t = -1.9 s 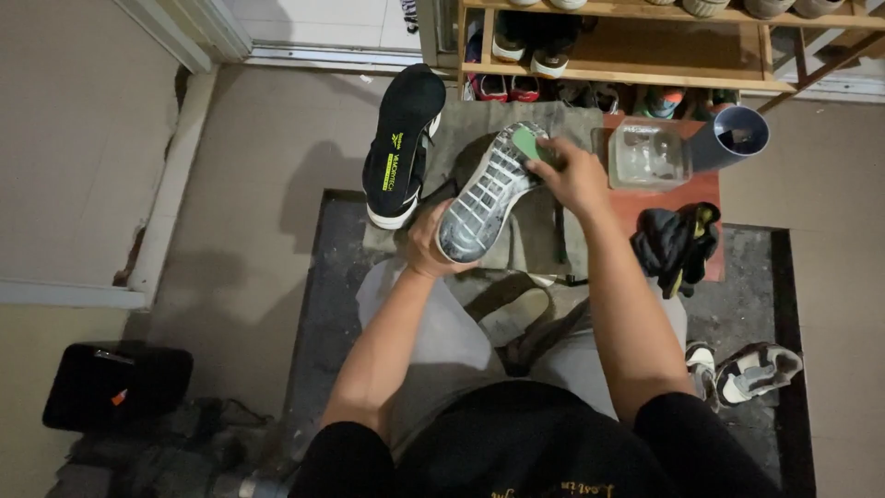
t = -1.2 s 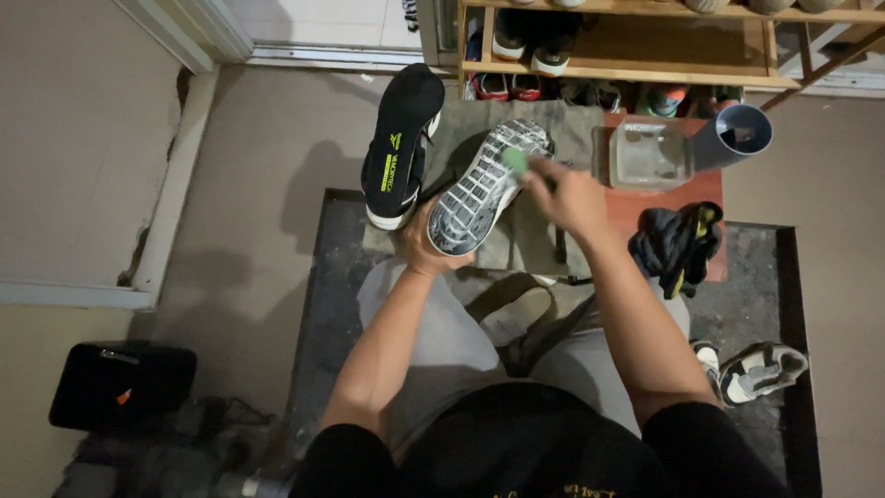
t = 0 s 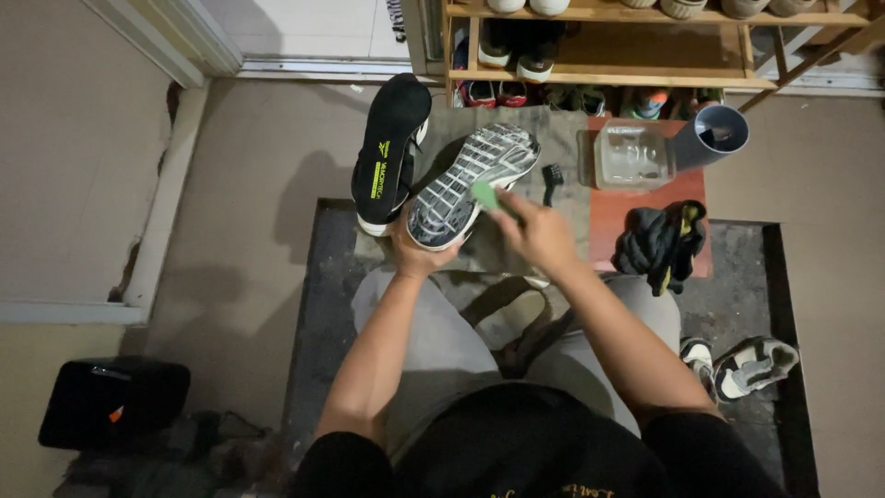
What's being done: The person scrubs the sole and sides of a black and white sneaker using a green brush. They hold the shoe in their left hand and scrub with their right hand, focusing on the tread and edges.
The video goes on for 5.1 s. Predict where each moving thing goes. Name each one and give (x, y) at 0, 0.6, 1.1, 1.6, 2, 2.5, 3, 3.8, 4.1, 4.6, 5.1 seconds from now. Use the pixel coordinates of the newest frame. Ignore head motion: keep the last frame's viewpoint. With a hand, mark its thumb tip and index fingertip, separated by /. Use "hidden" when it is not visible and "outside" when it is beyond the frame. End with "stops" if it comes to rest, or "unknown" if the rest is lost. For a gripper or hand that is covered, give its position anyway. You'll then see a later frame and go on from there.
green scrub brush: (489, 198) (502, 183) (467, 219) (477, 209) (484, 196) (523, 169) (490, 190) (528, 172) (505, 188) (508, 181) (511, 183)
right hand: (491, 215)/(490, 194) (502, 203)/(508, 184) (471, 231)/(474, 220) (480, 225)/(486, 209) (492, 213)/(502, 202) (521, 189)/(530, 174) (489, 208)/(497, 190) (525, 191)/(539, 183) (507, 204)/(512, 189) (513, 197)/(517, 186) (511, 195)/(518, 187)

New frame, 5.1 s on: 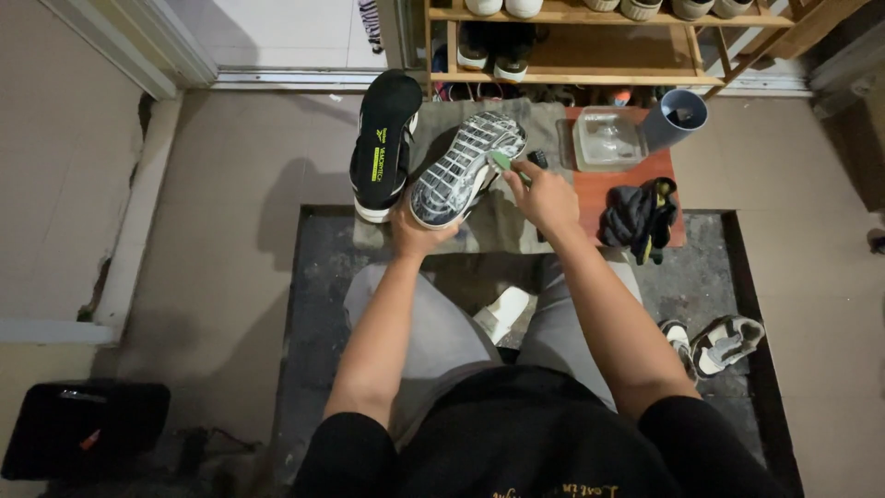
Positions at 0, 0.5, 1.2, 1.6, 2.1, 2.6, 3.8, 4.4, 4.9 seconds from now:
green scrub brush: (505, 165) (498, 157) (509, 155) (508, 141) (525, 123) (517, 119) (508, 129) (469, 191) (489, 176)
left hand: (454, 211)/(424, 194) (458, 204)/(429, 190) (451, 204)/(428, 186) (448, 202)/(428, 187) (449, 199)/(427, 187) (448, 209)/(429, 180) (455, 212)/(437, 170) (453, 208)/(433, 175) (455, 211)/(432, 176)
right hand: (505, 175)/(510, 169) (504, 173)/(507, 161) (505, 169)/(513, 153) (510, 153)/(513, 139) (529, 119)/(534, 126) (517, 113)/(521, 119) (509, 143)/(513, 123) (475, 207)/(473, 181) (489, 189)/(491, 171)

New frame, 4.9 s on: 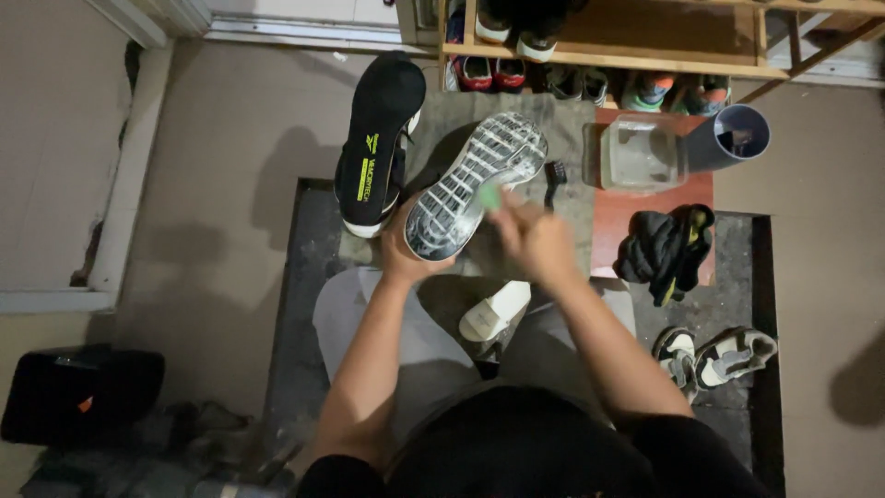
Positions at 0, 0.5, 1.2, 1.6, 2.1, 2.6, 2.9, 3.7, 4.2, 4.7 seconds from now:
green scrub brush: (494, 201) (526, 162) (531, 151) (535, 142) (521, 159) (523, 161) (526, 155) (532, 148) (495, 155) (534, 160)
right hand: (492, 217)/(497, 194) (525, 181)/(530, 159) (536, 171)/(534, 152) (542, 154)/(543, 141) (528, 172)/(533, 166) (529, 180)/(532, 168) (527, 173)/(534, 167) (537, 162)/(539, 153) (501, 169)/(502, 149) (532, 179)/(539, 156)

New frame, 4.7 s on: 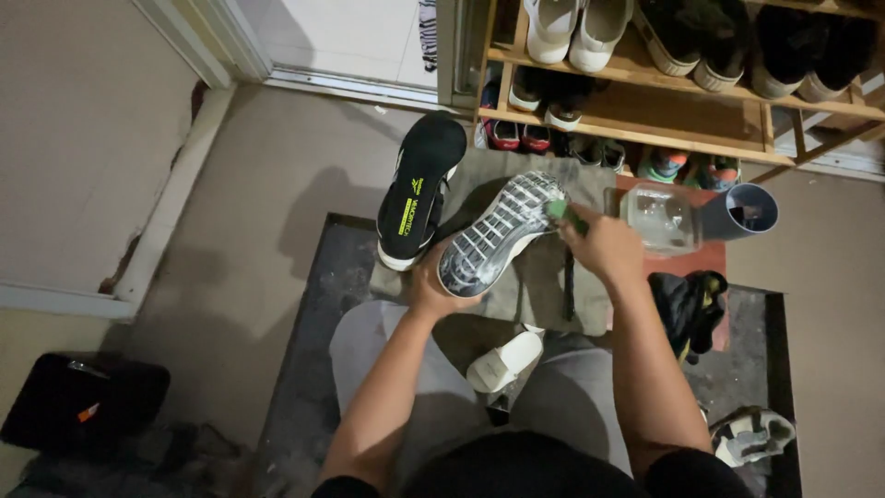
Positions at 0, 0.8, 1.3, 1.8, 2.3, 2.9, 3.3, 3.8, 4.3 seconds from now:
black and white sneaker with soapy sole: (498, 234) (500, 236) (505, 237) (510, 241) (508, 242) (504, 242) (502, 242) (520, 236) (555, 199)
green scrub brush: (561, 213) (570, 213) (564, 222) (558, 211) (549, 201) (539, 192) (535, 196) (556, 235) (596, 200)
left hand: (476, 276)/(462, 246) (480, 283)/(465, 247) (488, 294)/(466, 245) (485, 305)/(479, 243) (485, 307)/(477, 241) (482, 304)/(474, 242) (484, 306)/(473, 240) (514, 295)/(494, 242) (540, 311)/(523, 234)
right hand: (559, 229)/(566, 210) (572, 226)/(576, 217) (561, 237)/(577, 227) (559, 224)/(569, 210) (552, 222)/(559, 203) (541, 207)/(549, 187) (534, 214)/(541, 196) (543, 240)/(584, 219) (526, 232)/(631, 154)

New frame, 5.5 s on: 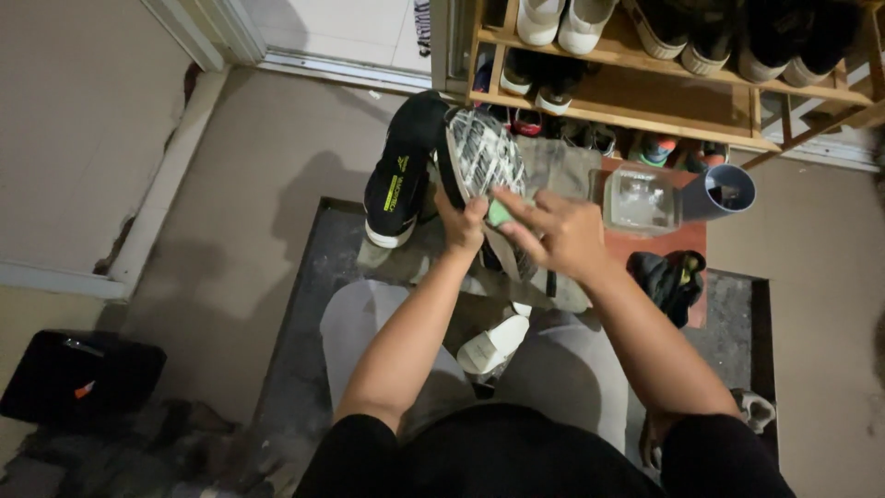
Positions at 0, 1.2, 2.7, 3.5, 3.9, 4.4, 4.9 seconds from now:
black and white sneaker with soapy sole: (487, 187) (501, 214) (497, 233) (498, 238) (497, 240) (498, 245) (501, 247)
green scrub brush: (502, 216) (527, 186) (495, 219) (511, 208) (492, 228) (506, 216) (526, 201)
left hand: (472, 206)/(456, 170) (493, 185)/(489, 182) (473, 201)/(477, 197) (478, 200)/(484, 202) (478, 204)/(481, 207) (479, 203)/(482, 201) (484, 207)/(483, 199)
right hand: (510, 225)/(496, 195) (527, 202)/(522, 171) (495, 230)/(491, 198) (506, 216)/(504, 188) (492, 238)/(488, 205) (502, 226)/(502, 201) (522, 213)/(521, 183)

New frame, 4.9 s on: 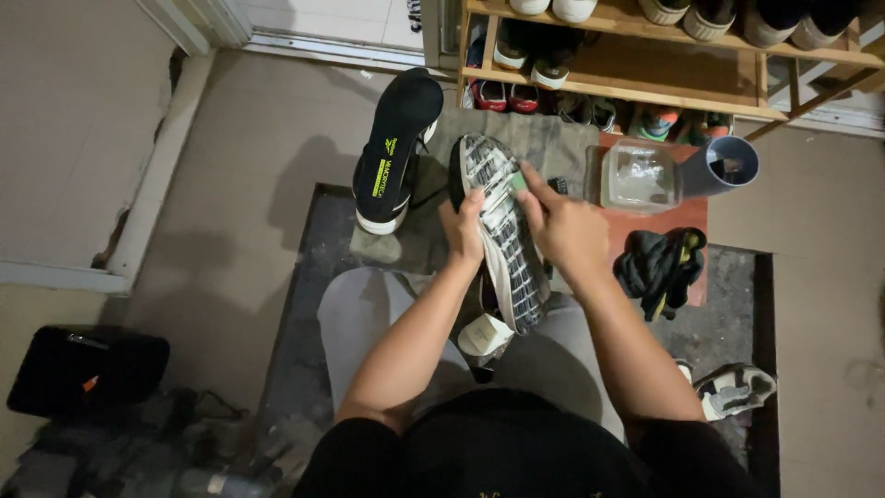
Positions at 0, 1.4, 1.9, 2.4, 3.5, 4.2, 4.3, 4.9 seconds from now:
black and white sneaker with soapy sole: (498, 232) (495, 230) (501, 240) (497, 240) (501, 250) (501, 255) stops
green scrub brush: (521, 185) (489, 212) (527, 178) (500, 198) (521, 176) (513, 179) (503, 185) (508, 177)
left hand: (480, 191)/(478, 183) (475, 192)/(478, 191) (481, 195)/(485, 196) (468, 198)/(480, 198) (470, 203)/(484, 227) (480, 215)/(486, 235) (484, 208)/(489, 232) (487, 209)/(492, 230)
right hand: (517, 198)/(516, 166) (489, 227)/(488, 193) (526, 192)/(527, 162) (507, 225)/(507, 181) (526, 196)/(523, 168) (513, 201)/(510, 168) (507, 210)/(503, 176) (507, 198)/(503, 167)

